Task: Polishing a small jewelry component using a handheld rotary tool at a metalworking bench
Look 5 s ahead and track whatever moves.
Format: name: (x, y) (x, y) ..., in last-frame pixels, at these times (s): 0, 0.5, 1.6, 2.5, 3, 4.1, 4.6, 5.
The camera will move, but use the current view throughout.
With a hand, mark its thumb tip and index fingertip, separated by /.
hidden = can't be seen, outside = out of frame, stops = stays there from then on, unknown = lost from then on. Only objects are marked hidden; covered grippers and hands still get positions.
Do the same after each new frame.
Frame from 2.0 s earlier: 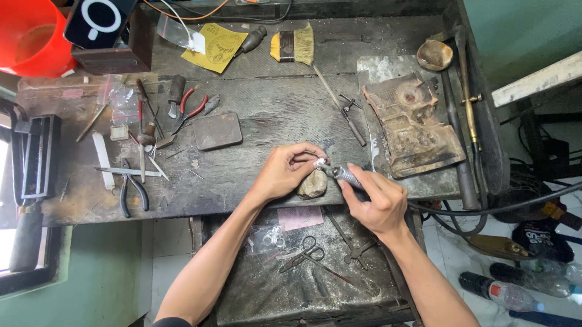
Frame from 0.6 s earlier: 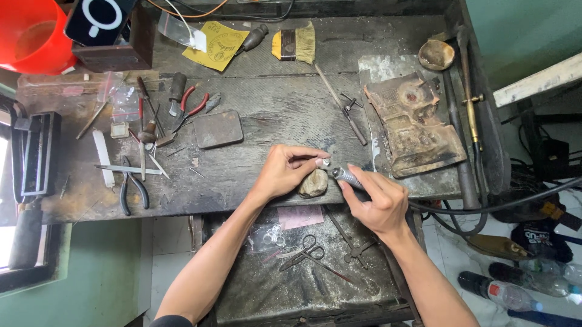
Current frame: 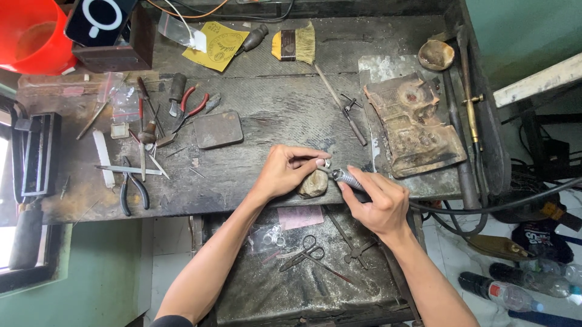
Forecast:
ribbed metal rotary tool handpiece: (351, 181) (353, 178) (352, 182) (353, 180) (353, 179) (353, 182) (363, 174) (361, 175)
right hand: (340, 180)/(348, 171) (344, 177)/(351, 167) (342, 182)/(350, 173) (343, 180)/(352, 171) (344, 179)/(353, 170) (341, 182)/(351, 174) (355, 173)/(365, 161) (353, 174)/(360, 162)

